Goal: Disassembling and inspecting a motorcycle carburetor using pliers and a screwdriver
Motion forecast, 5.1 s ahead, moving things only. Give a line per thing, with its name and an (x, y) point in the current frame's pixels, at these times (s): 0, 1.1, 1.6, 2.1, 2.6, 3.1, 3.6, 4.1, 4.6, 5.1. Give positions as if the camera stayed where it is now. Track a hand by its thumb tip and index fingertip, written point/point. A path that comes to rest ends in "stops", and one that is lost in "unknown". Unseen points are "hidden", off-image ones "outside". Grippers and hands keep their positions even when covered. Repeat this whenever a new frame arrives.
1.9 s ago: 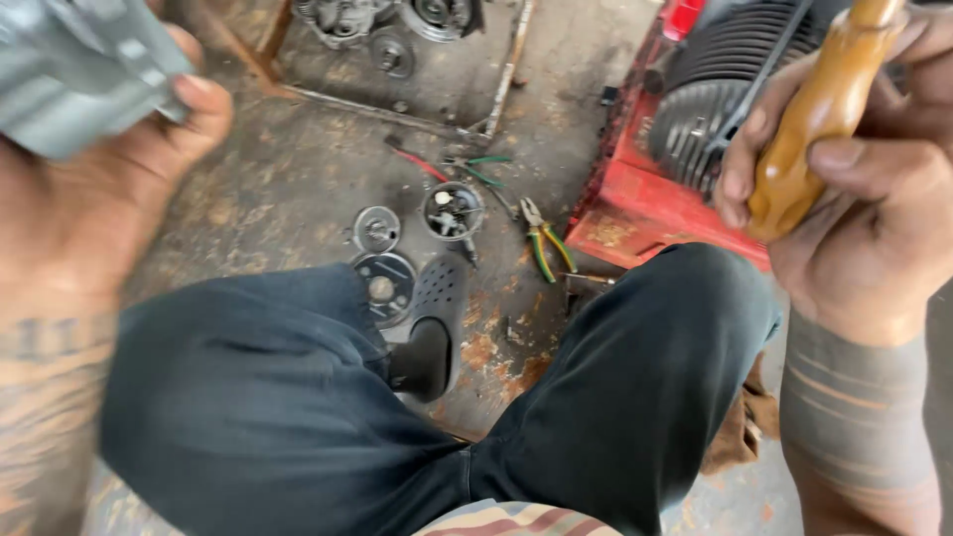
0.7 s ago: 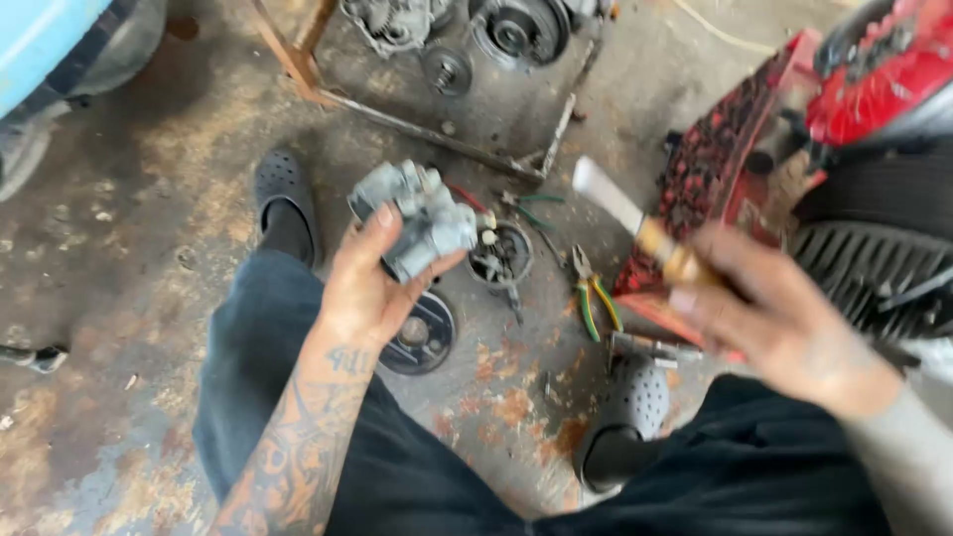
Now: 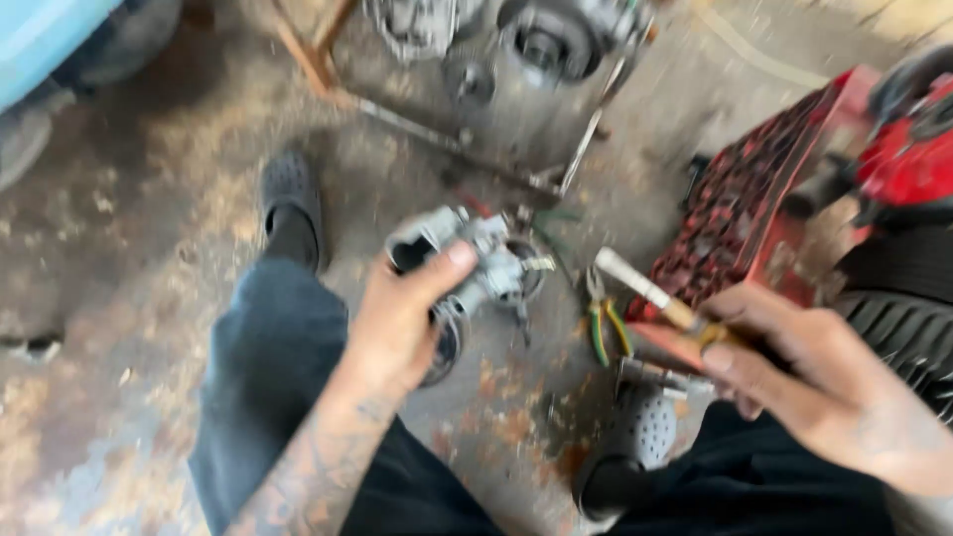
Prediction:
grey metal carburetor: (459, 265) (462, 284) (472, 283) (485, 287) (477, 280) (491, 294) (511, 312) (509, 295) (509, 293) (510, 305)
amber-handled flat screwdriver: (689, 320) (643, 338) (645, 347) (652, 347) (626, 348) (642, 363) (659, 354) (666, 353) (674, 356) (677, 359)
left hand: (462, 269)/(457, 232) (488, 303)/(457, 255) (511, 322)/(468, 259) (519, 326)/(471, 257) (516, 311)/(460, 254) (524, 332)/(476, 263) (541, 353)/(505, 281) (540, 335)/(495, 264) (543, 338)/(501, 265) (544, 345)/(504, 273)
right hand: (712, 362)/(696, 345) (666, 362)/(647, 348) (667, 362)/(648, 359) (672, 366)/(652, 348) (652, 377)/(638, 365) (663, 380)/(659, 394) (653, 382)/(681, 359) (674, 386)/(696, 339) (707, 403)/(706, 364) (696, 392)/(699, 351)

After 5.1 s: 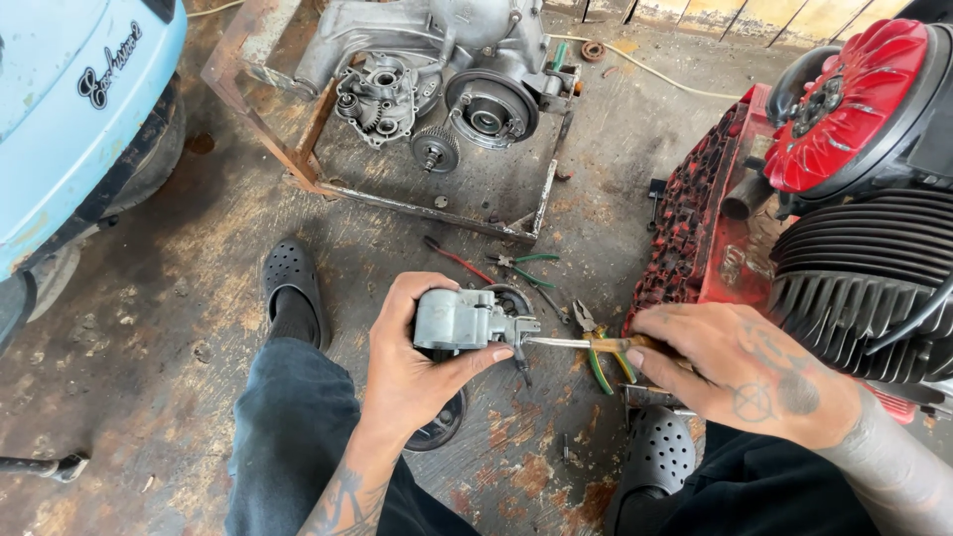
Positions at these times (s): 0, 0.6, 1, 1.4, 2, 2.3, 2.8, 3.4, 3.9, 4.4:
grey metal carburetor: (466, 320) (468, 315) (479, 321) (485, 329) (531, 368) (539, 373) (546, 376) stops
amber-handled flat screwdriver: (619, 345) (620, 350) (616, 353) (642, 304) (609, 305) (593, 328) (594, 339) (587, 332) (586, 337) (596, 328)
small carburetor screw fitting: hidden hidden hidden (524, 300) (575, 345) (577, 352) hidden hidden hidden (590, 347)
left hand: (503, 352)/(455, 292) (504, 345)/(454, 287) (516, 352)/(466, 293) (485, 328)/(480, 295) (541, 355)/(535, 338) (541, 356)/(548, 349) (542, 354)/(552, 361) (540, 344)/(545, 351) (541, 346)/(545, 347) (545, 351)/(546, 350)
right hand: (642, 373)/(635, 334) (626, 380)/(643, 346) (648, 384)/(653, 346) (626, 350)/(645, 352) (593, 353)/(583, 327) (588, 363)/(589, 343) (600, 360)/(604, 345) (596, 347)/(601, 333) (600, 352)/(599, 335) (604, 355)/(610, 337)

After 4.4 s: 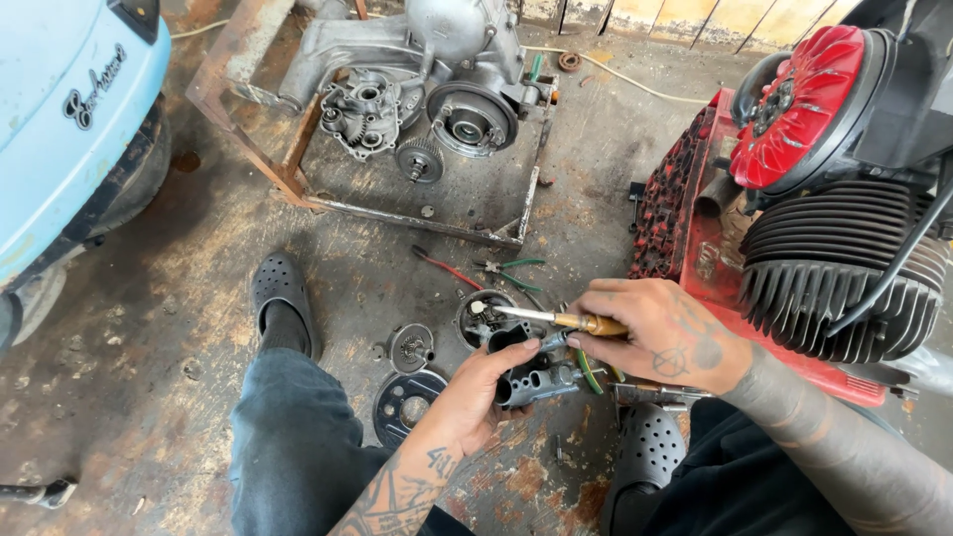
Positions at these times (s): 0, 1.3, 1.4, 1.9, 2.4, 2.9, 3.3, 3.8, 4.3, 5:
amber-handled flat screwdriver: (573, 320) (565, 336) (566, 338) (567, 344) (563, 343) (566, 346) (561, 344) (576, 338) (561, 344) (558, 344)

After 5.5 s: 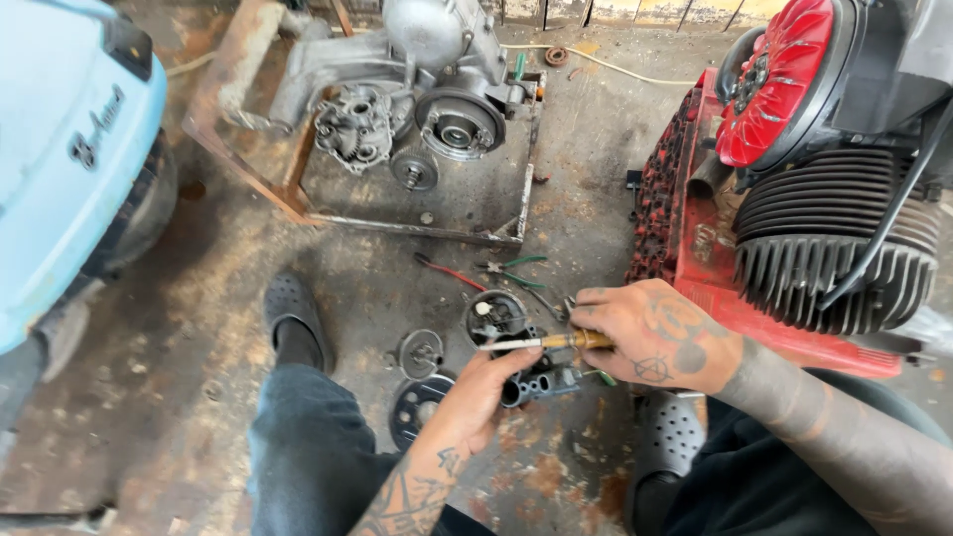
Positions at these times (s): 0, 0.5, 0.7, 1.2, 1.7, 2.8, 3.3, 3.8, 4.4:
grey metal carburetor: (536, 371) (521, 374) (526, 373) (536, 353) stops
amber-handled flat screwdriver: (561, 341) (547, 327) (548, 331) (564, 313) (582, 311) (581, 315) (565, 324) stops
left hand: (531, 351)/(537, 350) (511, 347)/(525, 352) (517, 347)/(529, 351) (543, 326)/(531, 329) (539, 332)/(542, 333) (550, 321)/(535, 328) stops
right hand: (594, 358)/(593, 338) (579, 348)/(572, 319) (582, 346)/(578, 327) (587, 330)/(586, 311) (593, 332)/(590, 314) (588, 331)/(581, 297) (581, 334)/(574, 307) (587, 328)/(585, 309) (588, 330)/(584, 315)

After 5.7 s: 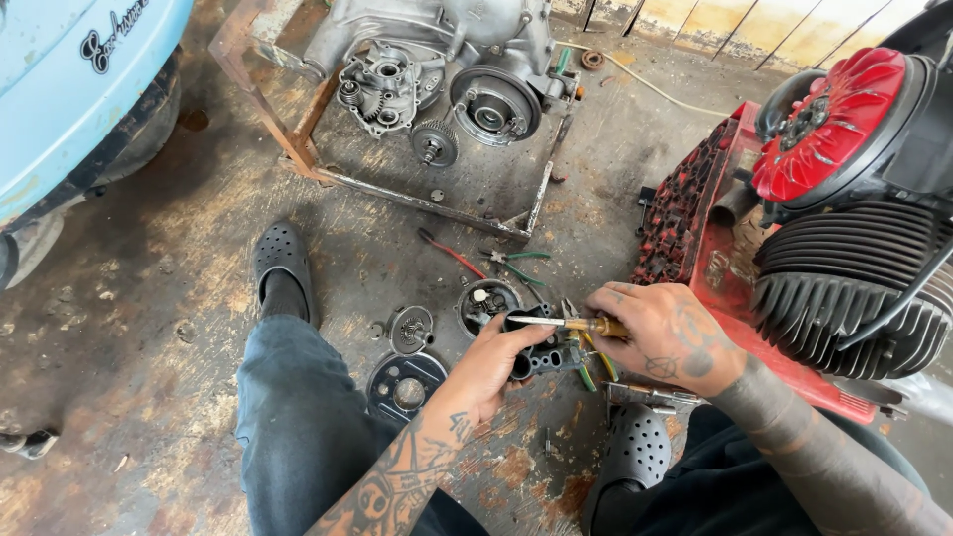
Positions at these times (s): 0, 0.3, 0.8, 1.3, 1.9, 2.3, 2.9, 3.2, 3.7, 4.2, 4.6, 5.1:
grey metal carburetor: (542, 342) (543, 342) (542, 344) (544, 344) (545, 347) (539, 345) (513, 338) (489, 339) (416, 322) (377, 322) (422, 322) (480, 321)
amber-handled flat screwdriver: (581, 323) (583, 323) (588, 323) (590, 308) (595, 314) (613, 306) (610, 300) (597, 299) (532, 310) (516, 296) (529, 266) (557, 276)
small carburetor screw fitting: hidden hidden hidden (584, 322) (587, 327) (602, 319) (611, 318) (600, 319) hidden hidden hidden hidden
left hand: (556, 323)/(536, 326) (557, 323)/(536, 326) (557, 320)/(538, 324) (553, 322)/(540, 324) (561, 320)/(548, 329) (555, 318)/(544, 325) (525, 317)/(516, 322) (506, 313)/(493, 318) (421, 309)/(412, 318) (384, 313)/(371, 318) (410, 333)/(420, 315) (458, 318)/(478, 299)
right hand: (595, 333)/(597, 316) (596, 332)/(598, 318) (597, 325)/(589, 308) (589, 339)/(583, 318) (592, 338)/(593, 324) (608, 336)/(603, 322) (617, 334)/(632, 321) (610, 331)/(629, 322) (536, 339)/(545, 332) (520, 308)/(523, 307) (525, 282)/(528, 278) (546, 311)/(523, 279)

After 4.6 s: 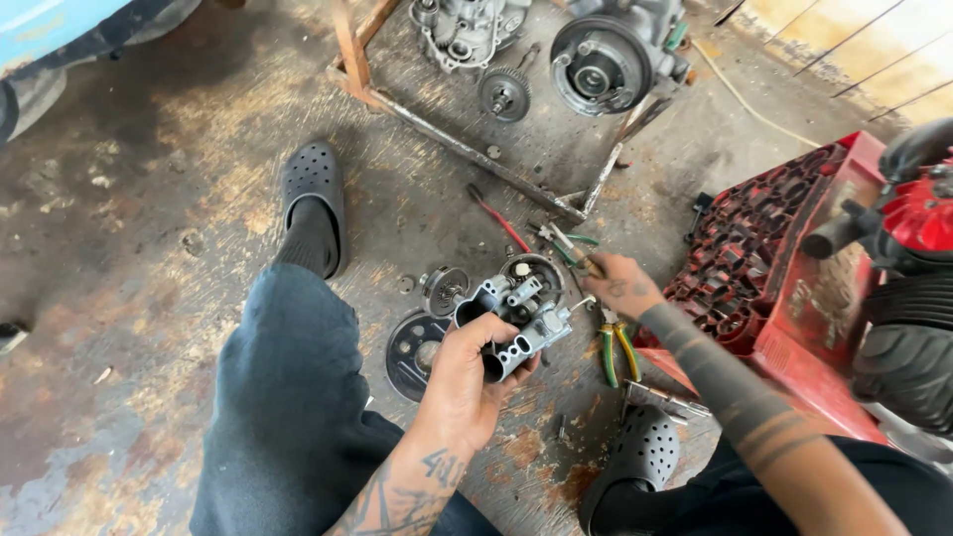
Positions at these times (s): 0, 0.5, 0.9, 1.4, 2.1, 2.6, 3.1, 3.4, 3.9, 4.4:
grey metal carburetor: (512, 320) (583, 335) (614, 351) (627, 357) (527, 267) (555, 286) (560, 290) (560, 291) (561, 288) (561, 279)
amber-handled flat screwdriver: (591, 266) (694, 308) (672, 317) (677, 317) (748, 432) (718, 442) (711, 444) (706, 440) (705, 436) (738, 398)
left hand: (503, 332)/(506, 310) (567, 329)/(578, 307) (597, 331)/(608, 327) (646, 408)/(619, 335) (579, 318)/(517, 211) (602, 336)/(545, 221) (607, 340)/(554, 224) stops
right hand: (584, 283)/(585, 278) (679, 345)/(645, 300) (657, 359)/(625, 311) (672, 386)/(640, 336) (770, 468)/(696, 370) (742, 448)/(635, 365) (734, 453)/(631, 371) (730, 456)/(633, 369) (732, 453)/(630, 369) (742, 449)/(711, 343)

